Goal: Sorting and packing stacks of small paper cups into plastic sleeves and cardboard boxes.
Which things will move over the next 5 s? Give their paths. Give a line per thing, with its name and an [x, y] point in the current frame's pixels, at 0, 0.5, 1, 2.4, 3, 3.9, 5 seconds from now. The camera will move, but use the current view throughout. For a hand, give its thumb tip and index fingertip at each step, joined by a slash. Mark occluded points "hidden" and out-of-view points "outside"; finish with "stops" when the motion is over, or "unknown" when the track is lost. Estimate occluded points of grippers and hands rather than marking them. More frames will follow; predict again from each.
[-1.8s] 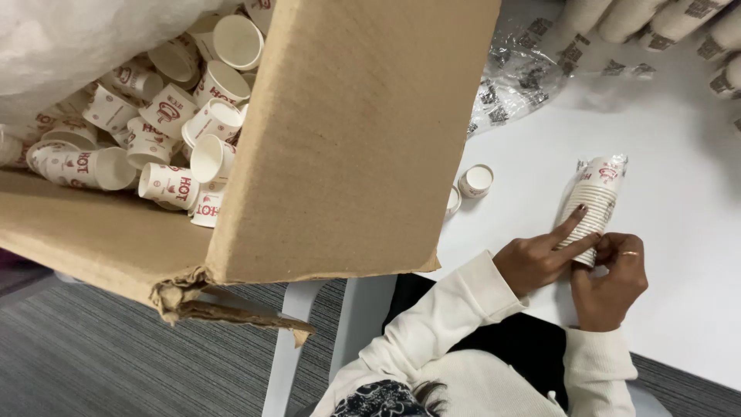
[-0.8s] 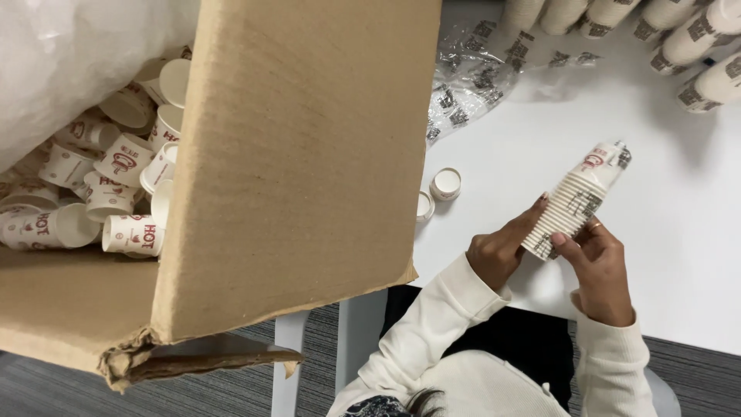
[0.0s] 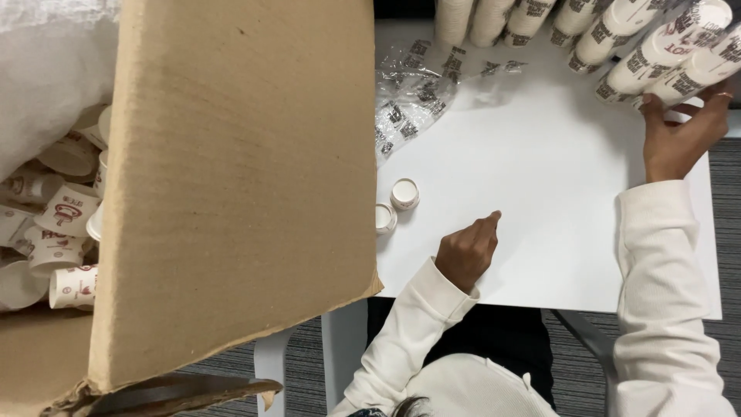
stack of paper cups in a plastic sleeve: [694, 73] [681, 82] [629, 100] [629, 100] hidden hidden hidden
stack of white paper cups: [404, 193] [404, 193] [404, 193] [484, 220] [482, 224] [488, 230] [484, 225]
white paper cup with red print: hidden hidden hidden [545, 205] [490, 222] hidden hidden
short stack of white paper cups: [384, 218] [384, 218] [384, 218] [384, 218] [384, 218] [431, 233] [453, 249]
left hand: [492, 227]/[496, 213] [491, 229]/[494, 215] [493, 244]/[494, 231] [486, 242]/[472, 202] [483, 244]/[466, 203] [430, 253]/[396, 221] [466, 274]/[428, 244]
right hand: [644, 106]/[693, 85] [643, 113]/[689, 90] [470, 176]/[468, 148] [554, 206]/[561, 191] [478, 236]/[488, 203] [421, 251]/[434, 219] [487, 232]/[511, 214]

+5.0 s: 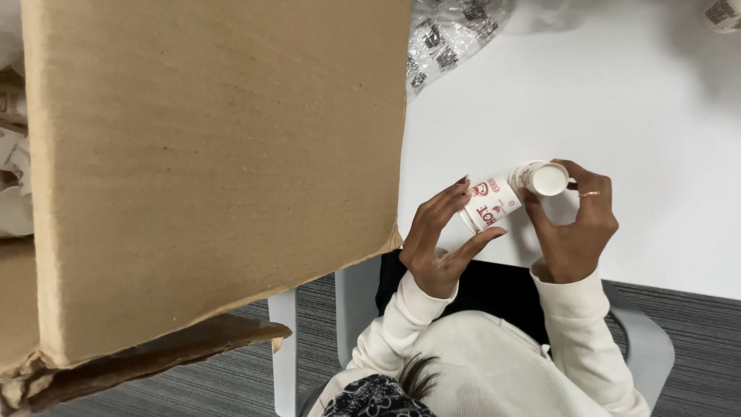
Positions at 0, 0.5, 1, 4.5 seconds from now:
stack of white paper cups: [524, 180] [534, 181] [519, 182] [439, 187]
short stack of white paper cups: [489, 203] [543, 229] [558, 172] hidden
left hand: [502, 229]/[465, 194] [532, 259]/[512, 221] [483, 264]/[486, 253] unknown
right hand: [527, 188]/[559, 168] [540, 248]/[576, 197] [527, 181]/[571, 157] unknown

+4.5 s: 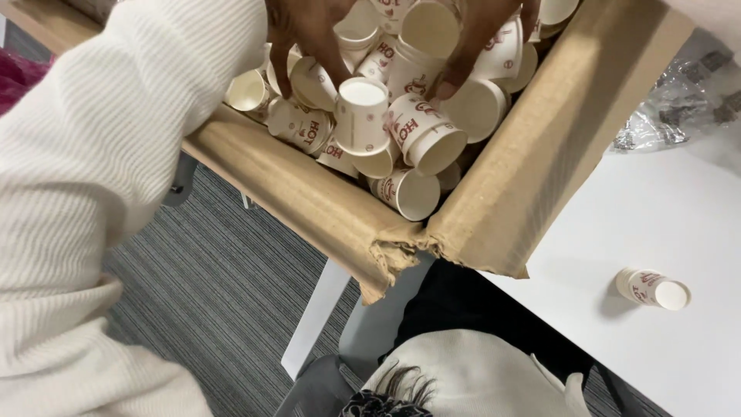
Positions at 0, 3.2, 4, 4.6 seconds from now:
short stack of white paper cups: hidden hidden [606, 200] [634, 192]
white paper cup with red print: hidden hidden [581, 138] [584, 164]

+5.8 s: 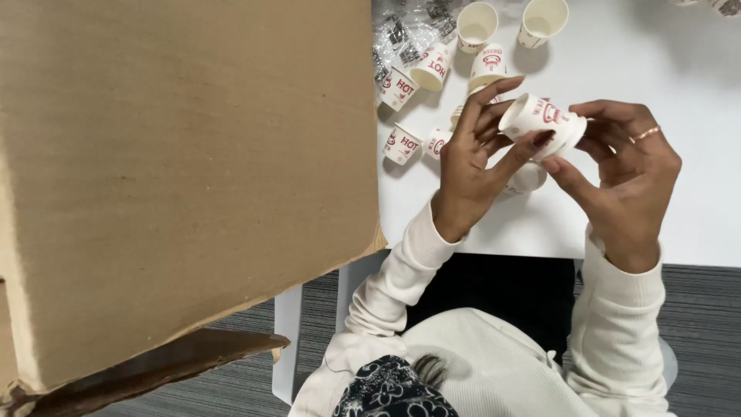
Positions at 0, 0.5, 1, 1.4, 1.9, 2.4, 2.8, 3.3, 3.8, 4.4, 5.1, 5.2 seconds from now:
stack of white paper cups: [524, 178] [524, 175] [529, 190] [546, 183] [566, 194] [563, 200] [560, 201] [559, 200] [550, 205] [541, 209] [530, 187] [536, 193]
white paper cup with red print: [544, 125] [672, 161] [574, 176] hidden hidden hidden hidden hidden hidden hidden hidden hidden
left hand: [539, 142]/[508, 83] [538, 198]/[538, 152] [532, 218]/[513, 145] [534, 216]/[510, 146] [540, 221]/[527, 171] [538, 226]/[539, 180] [538, 226]/[537, 180] [533, 232]/[531, 173] [541, 226]/[539, 181] [541, 235]/[538, 184] [530, 216]/[521, 164] [531, 219]/[526, 167]
right hand: [546, 158]/[587, 112] [683, 188]/[675, 148] [557, 196]/[608, 163] [538, 203]/[586, 165] [542, 206]/[605, 164] [541, 210]/[589, 168] [544, 210]/[586, 169] [551, 206]/[592, 170] [542, 212]/[579, 173] [538, 218]/[569, 173] [522, 207]/[555, 169] [532, 215]/[558, 165]

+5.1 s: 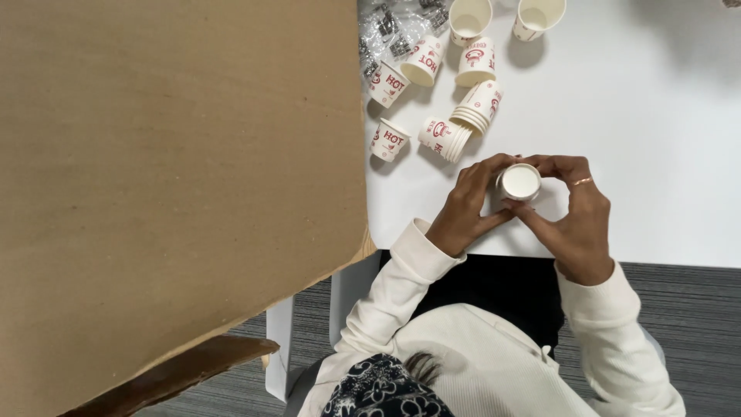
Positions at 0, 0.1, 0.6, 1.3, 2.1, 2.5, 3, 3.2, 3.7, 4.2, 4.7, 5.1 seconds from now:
white paper cup with red print: [538, 16] [538, 16] [546, 13] [507, 187] hidden hidden hidden hidden hidden hidden hidden hidden
white paper cup with red print: [476, 61] [476, 61] [476, 61] [476, 61] [526, 83] [523, 181] hidden hidden hidden hidden hidden hidden
white paper cup with red print: [469, 21] [469, 21] [469, 21] [469, 21] [469, 21] [469, 21] [468, 28] [509, 28] [525, 178] hidden hidden hidden
white paper cup with red print: [424, 61] [424, 61] [424, 61] [424, 61] [424, 61] [424, 61] [424, 61] [424, 61] [424, 61] [423, 66] [543, 118] [524, 180]
right hand: [510, 205]/[543, 166] [521, 212]/[546, 161] [535, 32]/outside [522, 205]/[513, 161] [523, 83]/[533, 43] [521, 201]/[526, 166] [468, 60]/[454, 10] [500, 56]/[521, 5] [514, 205]/[520, 164] [441, 76]/[414, 36] [552, 140]/[544, 94] [534, 209]/[529, 167]

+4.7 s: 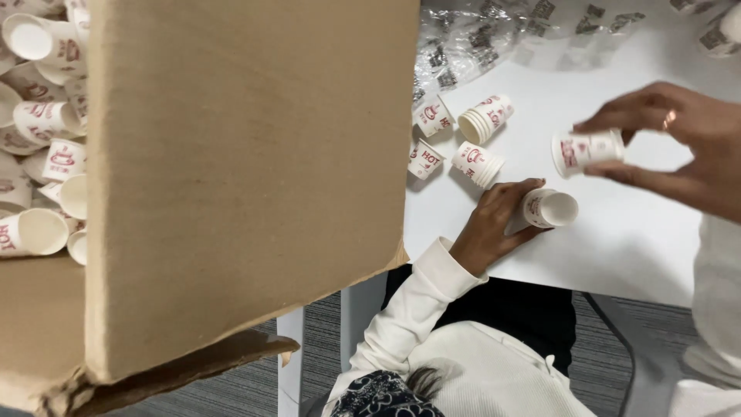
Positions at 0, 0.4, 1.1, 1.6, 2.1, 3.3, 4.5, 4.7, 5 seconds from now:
stack of white paper cups: [548, 207] [545, 209] [552, 208] [552, 210] [546, 210] [545, 213] [545, 213] [545, 213] [562, 214]
white paper cup with red print: [587, 152] [559, 209] hidden hidden hidden hidden hidden hidden hidden
short stack of white paper cups: [485, 119] [485, 119] [505, 107] [503, 108] [497, 106] [502, 171] [535, 222] [495, 210] [536, 212]
white paper cup with red print: hidden hidden hidden [581, 99] [576, 215] hidden hidden hidden hidden
white paper cup with red print: hidden hidden hidden hidden hidden hidden [582, 227] [582, 222] [565, 213]
left hand: [545, 232]/[538, 182] [546, 234]/[545, 181] [547, 233]/[542, 182] [552, 239]/[541, 178] [499, 136]/[489, 110] [528, 194]/[496, 147] [557, 250]/[521, 200] [524, 235]/[480, 185] [557, 236]/[526, 181]
right hand: [591, 173]/[587, 129] [565, 239]/[564, 197] [503, 136]/[486, 89] [560, 136]/[561, 78] [562, 237]/[568, 185] [573, 227]/[635, 193] [545, 246]/[595, 216] [556, 239]/[606, 210] [537, 231]/[578, 199]

